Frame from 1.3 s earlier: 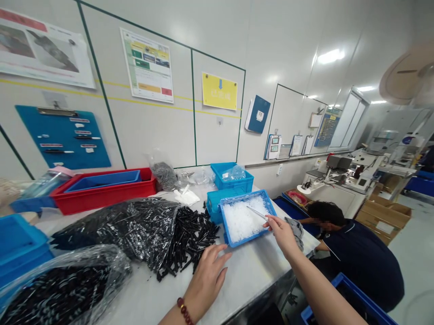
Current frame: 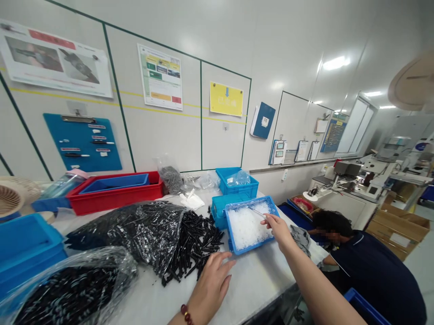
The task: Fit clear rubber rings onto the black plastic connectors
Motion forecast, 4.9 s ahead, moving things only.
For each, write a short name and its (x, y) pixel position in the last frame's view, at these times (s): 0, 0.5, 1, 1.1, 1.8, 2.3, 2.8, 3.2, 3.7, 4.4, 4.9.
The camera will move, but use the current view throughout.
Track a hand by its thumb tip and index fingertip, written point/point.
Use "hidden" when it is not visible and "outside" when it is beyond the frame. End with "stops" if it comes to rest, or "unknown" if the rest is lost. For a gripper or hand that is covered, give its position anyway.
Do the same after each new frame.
white ring tool with metal tip: (260, 214) (257, 249) (245, 277) (242, 279) (278, 241) (278, 226) (280, 228) (277, 226) (268, 243) (252, 278) (245, 284)
left hand: (225, 272)/(237, 263) (225, 262)/(228, 252) (234, 275)/(232, 280) (234, 277)/(232, 281) (229, 275)/(236, 255) (227, 272)/(235, 256) (227, 273)/(236, 257) (226, 273)/(235, 258) (227, 272)/(235, 258) (237, 280)/(232, 286) (237, 285)/(239, 273)
right hand: (266, 215)/(261, 215) (269, 248)/(263, 249) (254, 269)/(249, 274) (248, 272)/(243, 273) (291, 246)/(284, 245) (289, 228)/(283, 229) (290, 227)/(285, 232) (282, 226)/(279, 230) unknown

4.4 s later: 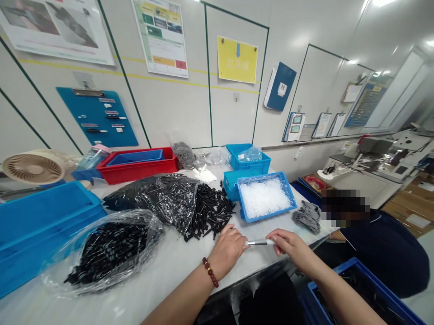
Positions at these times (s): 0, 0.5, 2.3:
left hand: (248, 243)/(244, 247) (249, 247)/(251, 238) (242, 238)/(247, 224)
right hand: (270, 235)/(267, 242) (259, 237)/(255, 245) unknown

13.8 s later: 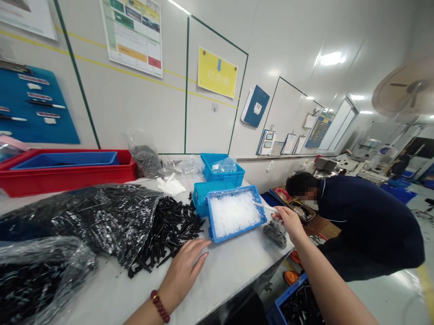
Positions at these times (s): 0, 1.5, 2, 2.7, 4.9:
white ring tool with metal tip: (268, 208) (262, 209) (240, 237) (228, 260) hidden
short white pusher sleeve: hidden (205, 253) (210, 257) (217, 262) hidden
left hand: (206, 253)/(212, 244) (207, 254)/(213, 245) (207, 250)/(210, 237) (215, 265)/(212, 265) unknown
right hand: (277, 207)/(272, 209) (269, 209)/(267, 213) (250, 235)/(247, 235) (227, 258)/(223, 259) unknown

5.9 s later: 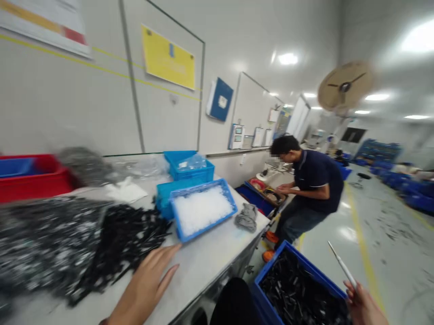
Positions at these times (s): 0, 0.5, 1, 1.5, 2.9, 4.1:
white ring tool with metal tip: (343, 266) (234, 209) (228, 207) (225, 199) (223, 198) (190, 243)
short white pusher sleeve: hidden hidden hidden hidden (151, 261) (173, 257)
left hand: (164, 277)/(171, 254) (155, 266)/(160, 249) (153, 265)/(159, 247) (154, 266)/(159, 248) (152, 263)/(160, 248) (166, 264)/(168, 263)
right hand: (341, 273)/(335, 274) (245, 209)/(242, 211) (237, 206)/(235, 208) (232, 197)/(229, 201) (230, 196)/(228, 198) (182, 245)/(183, 244)

